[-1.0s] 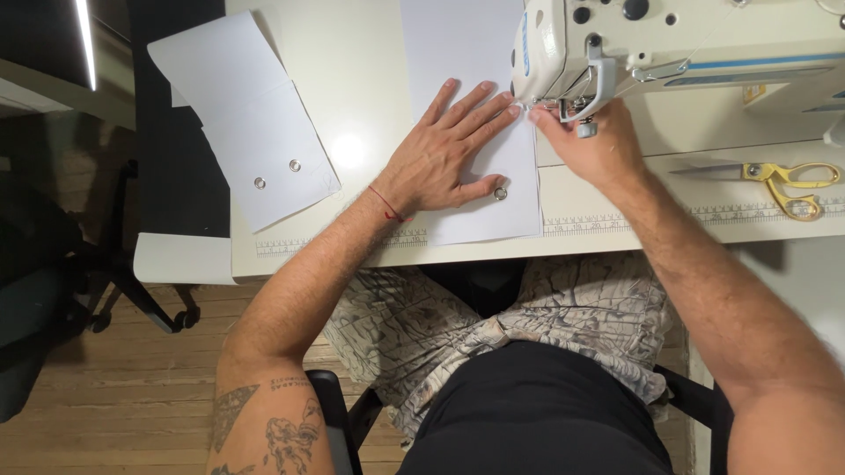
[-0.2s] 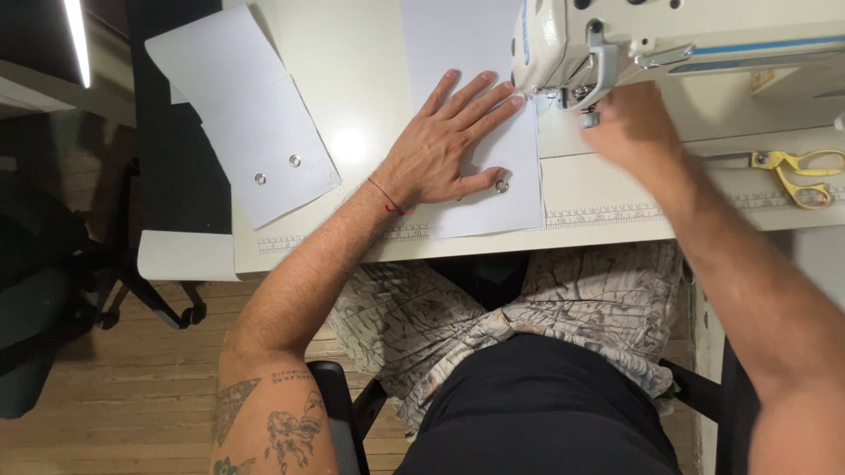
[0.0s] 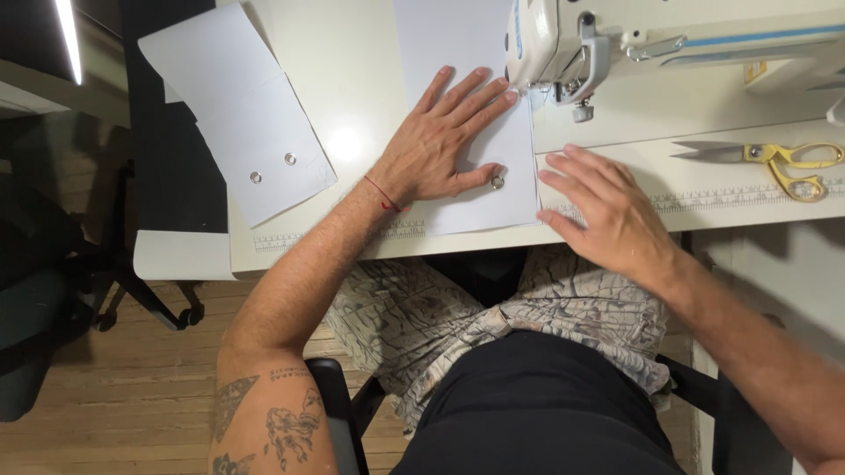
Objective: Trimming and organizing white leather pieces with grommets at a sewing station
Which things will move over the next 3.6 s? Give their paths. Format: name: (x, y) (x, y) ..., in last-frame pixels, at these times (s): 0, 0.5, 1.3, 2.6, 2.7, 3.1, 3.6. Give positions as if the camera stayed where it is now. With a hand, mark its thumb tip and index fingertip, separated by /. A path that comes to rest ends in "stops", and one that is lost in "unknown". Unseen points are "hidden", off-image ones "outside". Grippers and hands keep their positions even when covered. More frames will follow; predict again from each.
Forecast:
left hand: (503, 171)/(512, 92) (504, 171)/(516, 97) (506, 173)/(517, 97) (513, 215)/(515, 93) (512, 216)/(516, 92) (507, 219)/(519, 93) (526, 186)/(523, 84)
right hand: (542, 220)/(544, 173) (539, 233)/(536, 190) (541, 235)/(531, 195) (545, 237)/(534, 203) (547, 237)/(537, 196) (531, 248)/(534, 189) (525, 255)/(528, 193)

